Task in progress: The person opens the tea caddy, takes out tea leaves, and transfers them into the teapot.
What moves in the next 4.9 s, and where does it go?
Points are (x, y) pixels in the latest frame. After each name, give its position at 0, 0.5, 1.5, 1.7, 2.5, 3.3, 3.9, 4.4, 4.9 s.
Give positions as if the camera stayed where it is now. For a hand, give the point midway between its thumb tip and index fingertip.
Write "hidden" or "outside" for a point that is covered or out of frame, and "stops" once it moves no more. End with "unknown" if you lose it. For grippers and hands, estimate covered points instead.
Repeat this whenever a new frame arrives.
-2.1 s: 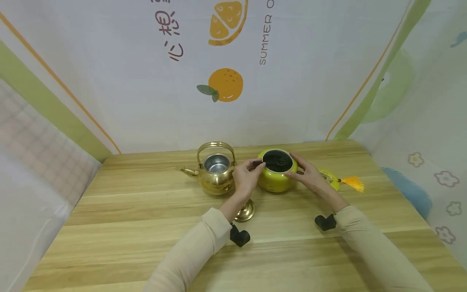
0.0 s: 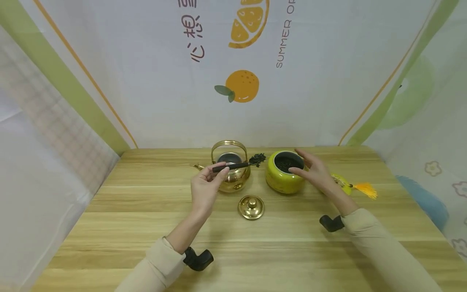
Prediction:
dark tea scoop: (238, 165) (214, 170) (213, 167) (214, 167) (217, 166) (218, 163) (217, 160) (213, 161) (208, 165)
scoopful of dark tea leaves: (258, 159) (233, 163) (229, 161) (230, 161) (231, 161) hidden hidden hidden hidden
left hand: (223, 167) (199, 172) (198, 167) (201, 167) (206, 164) (209, 159) (208, 153) (201, 154) (192, 162)
right hand: (289, 159) (259, 161) (237, 164) (238, 164) (237, 164) (236, 164) (237, 164) (237, 164) (245, 164)

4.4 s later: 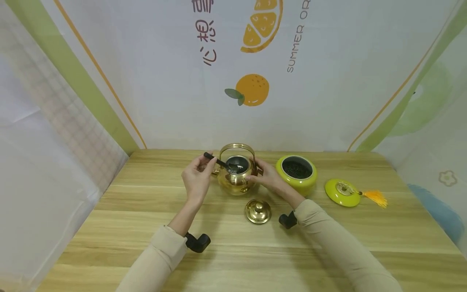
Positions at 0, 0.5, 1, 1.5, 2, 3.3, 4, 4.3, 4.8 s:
dark tea scoop: (222, 163) (217, 167) (239, 167) (264, 166) (277, 166) (287, 163) (291, 164) stops
left hand: (211, 156) (202, 163) (223, 166) (251, 165) (266, 164) (282, 161) (289, 165) stops
right hand: (245, 167) (254, 168) (294, 165) (309, 170) (306, 171) stops

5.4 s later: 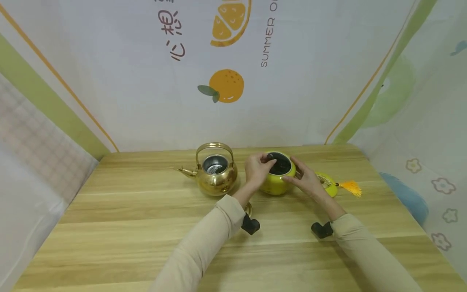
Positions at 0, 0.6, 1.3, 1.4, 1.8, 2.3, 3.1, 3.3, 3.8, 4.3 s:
dark tea scoop: (272, 160) (268, 163) (263, 165) (262, 165) (261, 165) (257, 165) (230, 165) (216, 167) (195, 171) (193, 171)
scoopful of dark tea leaves: hidden hidden hidden hidden (278, 164) (275, 162) (250, 159) (237, 159) (215, 163) (214, 165)
left hand: (271, 160) (265, 161) (259, 165) (258, 165) (252, 166) (245, 165) (214, 167) (200, 169) (177, 175) (175, 174)

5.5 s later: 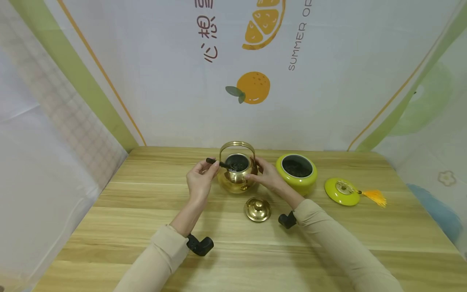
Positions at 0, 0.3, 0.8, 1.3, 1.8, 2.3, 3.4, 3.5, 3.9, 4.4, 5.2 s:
dark tea scoop: (225, 165) (224, 164) (224, 162) (217, 164) (191, 185) (186, 191) (181, 198) stops
left hand: (213, 162) (214, 160) (214, 157) (205, 159) (178, 185) (179, 192) (169, 206) (170, 207) (172, 208) (174, 209) (216, 194)

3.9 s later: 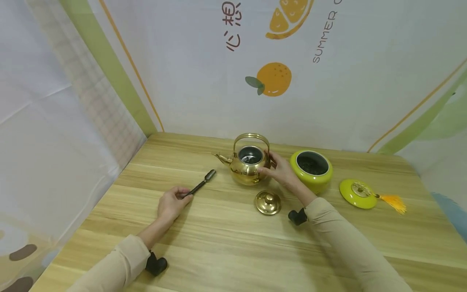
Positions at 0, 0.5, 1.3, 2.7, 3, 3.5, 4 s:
gold teapot lid: (267, 202) (267, 202) (267, 202) (268, 203) (261, 201) (248, 171) (251, 156)
left hand: (186, 195) (187, 196) (230, 185) (267, 198) (259, 197) (243, 166) (243, 150)

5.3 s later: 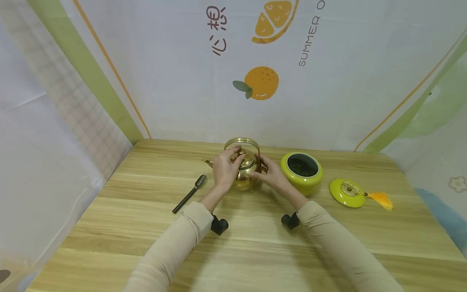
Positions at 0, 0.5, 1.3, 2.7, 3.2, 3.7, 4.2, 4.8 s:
left hand: (239, 150) (240, 152) (240, 152) (266, 167) (283, 167) (286, 167) stops

